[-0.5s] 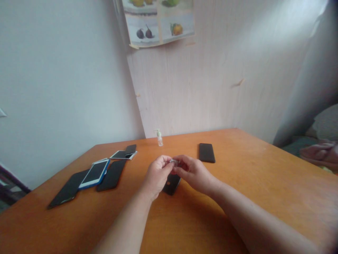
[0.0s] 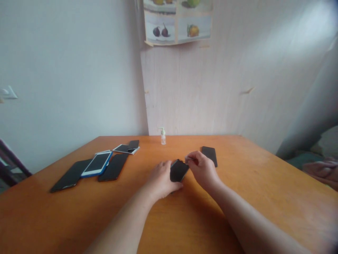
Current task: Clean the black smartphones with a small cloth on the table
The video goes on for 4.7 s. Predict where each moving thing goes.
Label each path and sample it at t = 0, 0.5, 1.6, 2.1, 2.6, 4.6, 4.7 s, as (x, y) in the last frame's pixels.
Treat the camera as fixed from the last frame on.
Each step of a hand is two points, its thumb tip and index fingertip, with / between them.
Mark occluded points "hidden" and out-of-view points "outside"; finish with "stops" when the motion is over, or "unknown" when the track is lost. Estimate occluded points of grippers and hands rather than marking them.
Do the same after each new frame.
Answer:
black phone case: (178, 171) (180, 173) (176, 169) (174, 169) (173, 171) (170, 178) (170, 178)
black smartphone: (210, 155) (210, 155) (210, 155) (208, 153) (212, 151) (171, 173) (171, 173)
small grey cloth: (187, 161) (187, 169) (198, 202) stops
left hand: (181, 186)/(175, 166) (182, 187)/(175, 165) (163, 169)/(164, 163) (162, 167)/(155, 171) (157, 168)/(155, 171) stops
right hand: (189, 160)/(188, 160) (189, 172)/(188, 174) (205, 155)/(213, 152) (205, 161)/(212, 155) (217, 150)/(215, 153) (181, 185)/(179, 164) (181, 185)/(179, 164)

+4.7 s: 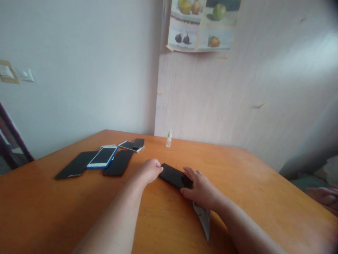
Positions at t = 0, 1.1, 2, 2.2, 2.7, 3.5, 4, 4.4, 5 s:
black smartphone: (175, 177) (176, 178) (177, 177) (176, 175) (175, 172) (199, 151) (224, 151) (241, 157) (242, 163)
left hand: (162, 170)/(160, 172) (165, 169)/(161, 171) (161, 168)/(161, 172) (162, 165)/(163, 165) (164, 157)/(165, 155) (171, 156)/(168, 159) (177, 170)/(172, 177) stops
right hand: (185, 191)/(184, 169) (191, 189)/(191, 181) (183, 194)/(189, 181) (184, 193)/(189, 177) (183, 191)/(185, 169) (199, 166)/(208, 158) (222, 159)/(227, 163) (238, 164)/(249, 167) (239, 167)/(253, 171)

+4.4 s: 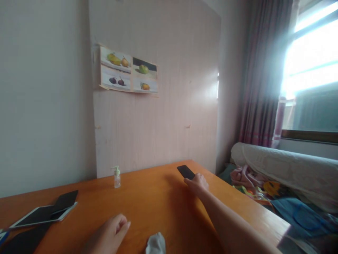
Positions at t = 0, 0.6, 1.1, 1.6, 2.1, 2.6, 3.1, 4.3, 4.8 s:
black smartphone: (187, 173) (190, 177) (189, 176) (191, 179) stops
small grey cloth: (156, 245) (156, 245) (156, 245) (156, 245) (156, 245) (149, 238) (150, 231) stops
black smartphone with silver edge: (25, 239) (25, 239) (25, 239) (25, 239) (25, 239) (25, 239) (25, 239) outside outside
left hand: (128, 222)/(123, 235) (128, 223)/(124, 235) (130, 223)/(127, 234) (128, 224)/(125, 233) (130, 228)/(126, 232) (127, 228)/(125, 230) (97, 220)/(89, 221) outside outside
right hand: (187, 180)/(195, 179) (189, 182)/(199, 180) (188, 181)/(197, 182) (197, 177)/(199, 178) (171, 221)/(166, 225) (153, 224)/(154, 227) (156, 207)/(160, 215) (157, 207)/(157, 213) (150, 221)/(154, 219)

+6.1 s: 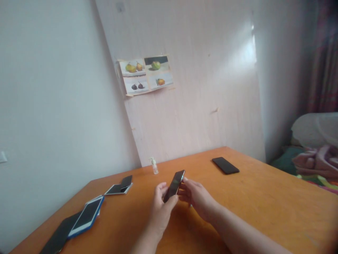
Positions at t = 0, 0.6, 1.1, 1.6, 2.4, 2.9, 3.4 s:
black smartphone with silver edge: (174, 186) (176, 186) (174, 192) (179, 193) (181, 197) stops
left hand: (175, 195)/(166, 184) (179, 192)/(165, 179) (167, 168)/(168, 168) (171, 171)/(173, 174) (170, 172)/(174, 177) (167, 173)/(172, 178) (166, 173)/(172, 177)

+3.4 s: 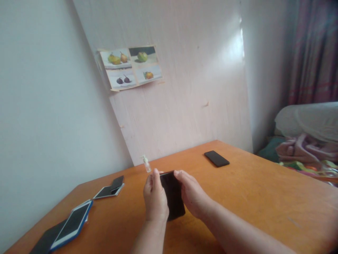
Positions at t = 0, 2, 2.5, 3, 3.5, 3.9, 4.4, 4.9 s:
black smartphone with silver edge: (172, 195) (172, 197) (172, 198) (178, 203) (184, 192) (176, 190) (165, 183) (155, 184)
clear brownish phone case: hidden (164, 173) (164, 173) (173, 207) (176, 196) (176, 184) (166, 178) (170, 175)
right hand: (177, 173)/(175, 180) (177, 181)/(174, 174) (175, 180)/(174, 173) (175, 180)/(176, 174) (184, 172)/(184, 168) (181, 173)/(179, 176) (175, 181)/(174, 189) (181, 172)/(180, 178)

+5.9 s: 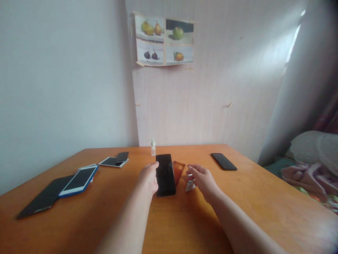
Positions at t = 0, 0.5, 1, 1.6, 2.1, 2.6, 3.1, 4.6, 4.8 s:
small grey cloth: (190, 183) (195, 177) (193, 175) (211, 175) (211, 174) (211, 175) (199, 175) (184, 182) hidden
black smartphone with silver edge: (165, 174) (180, 193) (173, 189) (176, 193) (176, 193) (175, 193) (179, 188) (172, 187) (174, 184)
clear brownish phone case: (178, 172) (178, 172) (178, 172) (171, 166) (167, 167) (164, 168) stops
left hand: (160, 161)/(159, 163) (180, 174)/(179, 176) (175, 170)/(173, 174) (167, 174)/(167, 172) (161, 175)/(162, 177) (179, 178)/(172, 177) (180, 194)/(180, 180) (168, 201)/(165, 181) (168, 200)/(165, 182)
right hand: (188, 169)/(187, 168) (194, 172)/(193, 165) (192, 168)/(189, 170) (189, 174)/(188, 178) (189, 173)/(188, 179) (189, 174)/(187, 174) (202, 167)/(203, 165) (189, 182)/(185, 183) (174, 197)/(168, 191)

